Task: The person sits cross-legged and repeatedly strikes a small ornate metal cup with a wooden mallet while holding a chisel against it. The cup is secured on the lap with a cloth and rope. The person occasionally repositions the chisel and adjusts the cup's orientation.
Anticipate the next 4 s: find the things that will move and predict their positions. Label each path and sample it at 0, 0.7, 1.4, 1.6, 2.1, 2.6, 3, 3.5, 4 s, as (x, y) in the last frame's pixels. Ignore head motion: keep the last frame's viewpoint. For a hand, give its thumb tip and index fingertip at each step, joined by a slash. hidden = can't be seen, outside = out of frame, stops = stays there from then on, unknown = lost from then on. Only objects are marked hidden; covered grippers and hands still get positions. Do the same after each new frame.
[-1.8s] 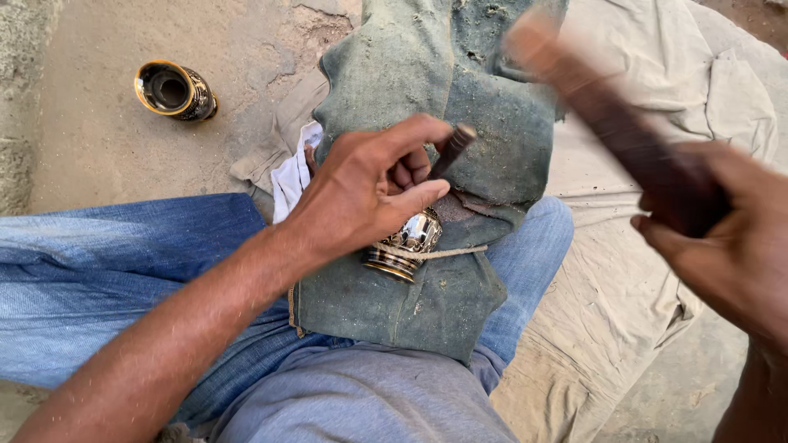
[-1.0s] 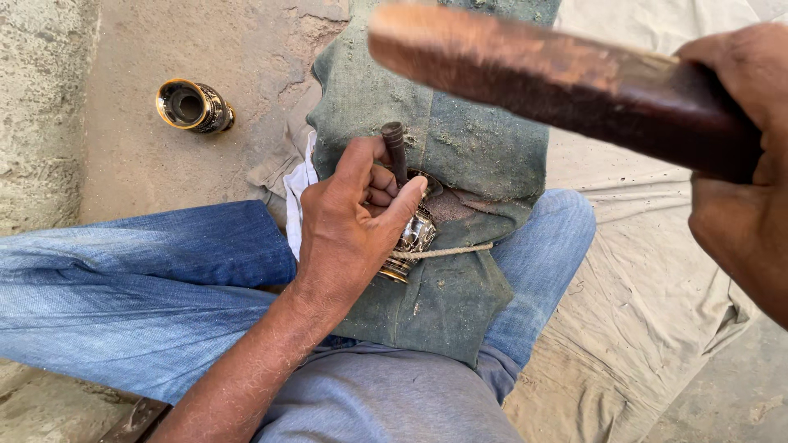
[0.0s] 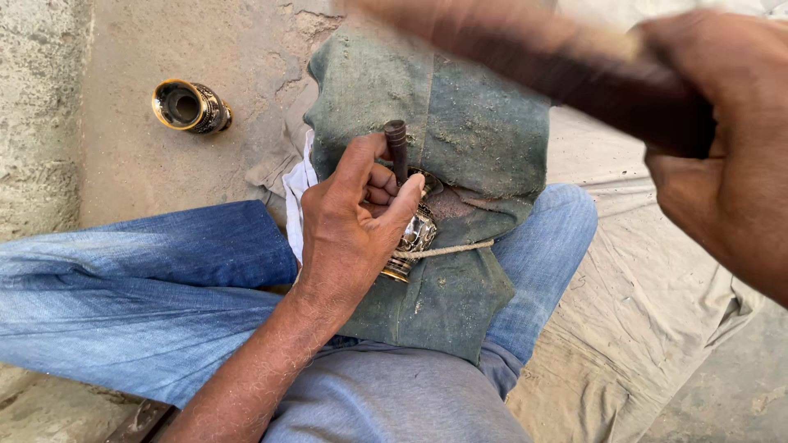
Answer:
dark wooden mallet stick: (573, 68) (644, 64) (588, 78) (726, 55) (778, 69) (757, 202) (624, 129) (580, 181) (596, 143)
dark metal chisel: (398, 149) (398, 149) (402, 148) (403, 149) (399, 151) (414, 164) (434, 160) (437, 167) (433, 158)
left hand: (419, 185)/(396, 147) (415, 180)/(396, 146) (417, 181)/(401, 145) (418, 181)/(400, 143) (418, 181)/(400, 147) (426, 201)/(406, 163) (437, 203)/(429, 154) (437, 202)/(433, 159) (433, 200)/(427, 154)
right hand: (670, 128)/(648, 82) (647, 134)/(618, 64) (679, 149)/(650, 96) (650, 101)/(665, 95) (670, 107)/(691, 54) (694, 160)/(714, 137) (634, 218)/(663, 122) (637, 244)/(608, 160) (627, 217)/(629, 134)

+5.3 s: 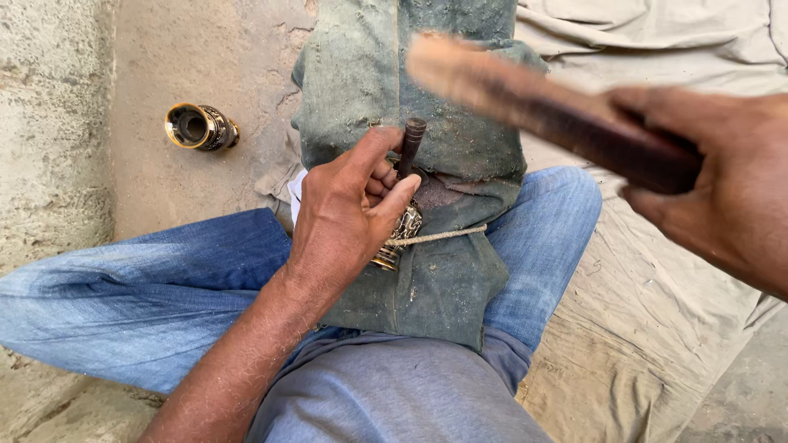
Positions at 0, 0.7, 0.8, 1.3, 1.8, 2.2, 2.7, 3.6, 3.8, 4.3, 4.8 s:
dark wooden mallet stick: (566, 119) (560, 126) (656, 63) (724, 76) (604, 93) (740, 71) (532, 100) (629, 54) (587, 62) (608, 53) (732, 89)
dark metal chisel: (409, 148) (405, 149) (402, 145) (398, 150) (372, 144) (366, 153) (369, 156) (370, 154) (379, 148) (390, 145) (405, 157)
left hand: (415, 183)/(403, 141) (412, 181)/(397, 143) (411, 183)/(397, 140) (409, 182)/(392, 146) (397, 170)/(373, 130) (394, 177)/(368, 164) (396, 182)/(374, 155) (397, 178)/(371, 157) (404, 177)/(373, 167) (412, 179)/(387, 162) (415, 191)/(398, 156)
right hand: (623, 183)/(617, 109) (628, 175)/(615, 106) (615, 150)/(637, 67) (615, 158)/(621, 131) (638, 169)/(653, 104) (647, 161)/(668, 90) (636, 139)/(577, 26) (583, 105)/(608, 6) (625, 133)/(644, 60) (597, 114)/(605, 58) (632, 144)/(663, 82)

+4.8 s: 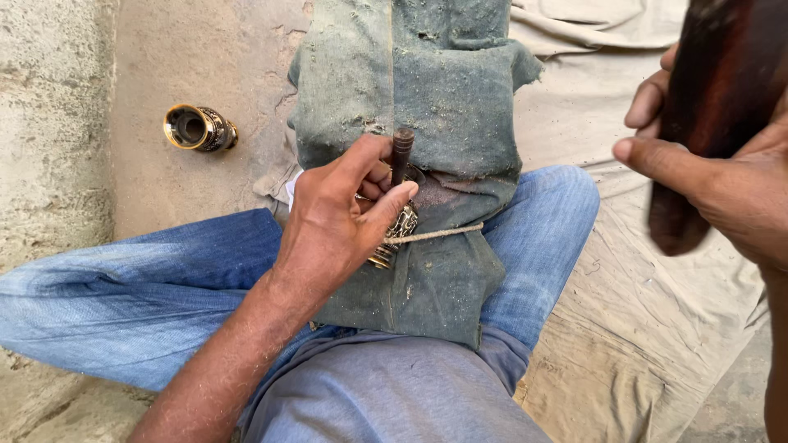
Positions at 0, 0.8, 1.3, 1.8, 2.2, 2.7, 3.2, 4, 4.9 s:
dark wooden mallet stick: (724, 86) (544, 138) (710, 177) (564, 279) (563, 277) (567, 275) (571, 310) (712, 172) (612, 170)
dark metal chisel: (400, 156) (419, 158) (335, 173) (361, 255) (377, 262) (386, 257) (362, 228) (406, 162) (424, 174)
small ornate metal cup: (399, 220) (399, 220) (399, 220) (384, 207) (388, 206) (383, 210) (340, 229) stops
left hand: (411, 190)/(393, 155) (420, 196)/(408, 161) (362, 211)/(346, 167) (348, 255)/(360, 225) (377, 239)/(369, 236) (388, 241)/(383, 229) (344, 253)/(355, 215) (410, 203)/(401, 144) (420, 212)/(423, 161)
right hand: (626, 142)/(655, 80) (627, 192)/(609, 162) (622, 213)/(655, 181) (525, 279)/(544, 257) (525, 269)/(541, 248) (530, 264)/(544, 245) (533, 311)/(551, 302) (619, 221)/(661, 168) (662, 207)/(682, 181)

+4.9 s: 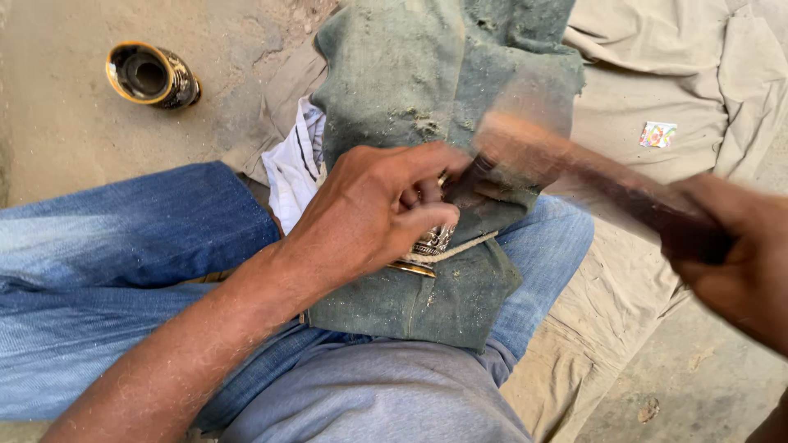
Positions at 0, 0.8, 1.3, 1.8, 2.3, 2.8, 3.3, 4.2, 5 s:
dark wooden mallet stick: (609, 187) (648, 302) (591, 327) (665, 347) (679, 338) (656, 321) (712, 317) (709, 341) (620, 285)
dark metal chisel: (467, 180) (506, 225) (517, 254) (518, 252) (516, 243) (512, 241) (513, 233) (509, 223) (505, 231)
left hand: (456, 220)/(468, 167) (465, 259)/(509, 216) (470, 270)/(527, 243) (474, 271)/(530, 246) (474, 266)/(525, 237) (470, 263)/(516, 232) (476, 259)/(531, 224) (475, 255)/(513, 211) (469, 258)/(515, 221)
right hand: (650, 227)/(671, 207) (534, 331)/(559, 318) (539, 354)/(563, 354) (565, 344)/(581, 344) (563, 332)/(583, 329) (572, 318)/(592, 317) (597, 308)/(620, 305) (597, 332)/(639, 311) (591, 315)/(617, 285)

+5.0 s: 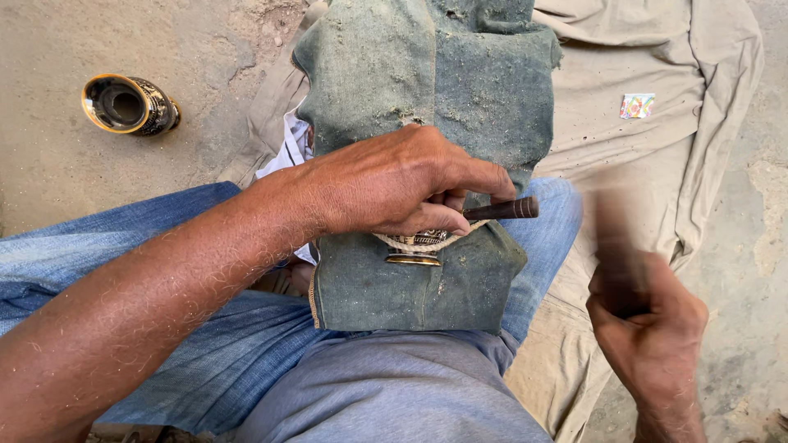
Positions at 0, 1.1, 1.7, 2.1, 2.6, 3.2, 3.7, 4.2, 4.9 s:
dark wooden mallet stick: (619, 252) (608, 256) (712, 239) (751, 157) (707, 156) (716, 145) (770, 194) (631, 148) (603, 178)
dark metal chisel: (499, 210) (494, 212) (443, 174) (437, 172) (461, 185) (437, 166) (427, 164) (458, 149) (468, 167)
left hand: (467, 242)/(507, 200) (463, 239)/(503, 197) (433, 219)/(443, 162) (432, 218)/(438, 160) (441, 222)/(462, 168) (432, 212)/(444, 151) (431, 206)/(445, 152) (447, 191)/(457, 126) (451, 206)/(469, 148)
right hand: (595, 285)/(617, 252) (613, 275)/(641, 257) (624, 271)/(659, 243) (641, 207)/(670, 177) (627, 239)/(643, 205) (636, 226)/(667, 185) (645, 224)/(688, 189) (638, 219)/(651, 188) (629, 234)/(640, 212)

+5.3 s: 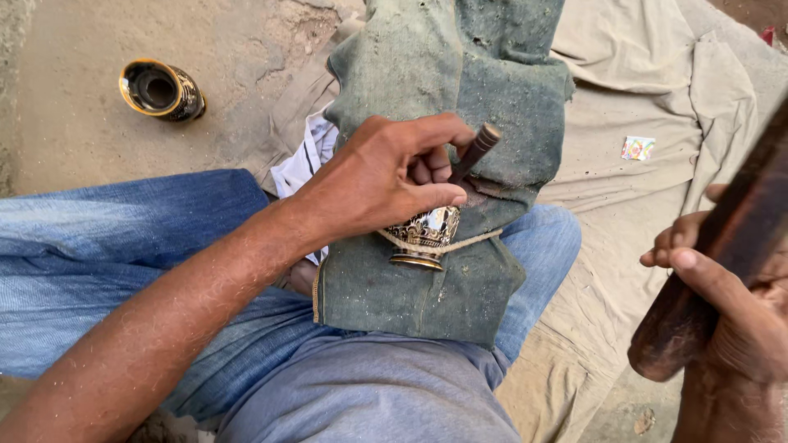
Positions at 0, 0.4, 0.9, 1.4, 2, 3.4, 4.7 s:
dark wooden mallet stick: (733, 240) (688, 191) (687, 193) (745, 173) (741, 160) (651, 137) (757, 239)
dark metal chisel: (473, 154) (492, 175) (492, 179) (487, 167) (483, 161) (473, 158) (476, 187)
left hand: (459, 198)/(472, 148) (471, 213)/(496, 161) (470, 215)/(499, 167) (466, 205)/(490, 156) (466, 203)/(486, 149) (462, 198)/(477, 136) (457, 226)/(478, 173)
right hand: (665, 243)/(714, 199) (624, 260)/(647, 236) (633, 264)/(648, 239) (644, 223)/(679, 189) (641, 216)/(678, 169) (651, 213)/(662, 181) (694, 245)/(747, 198)

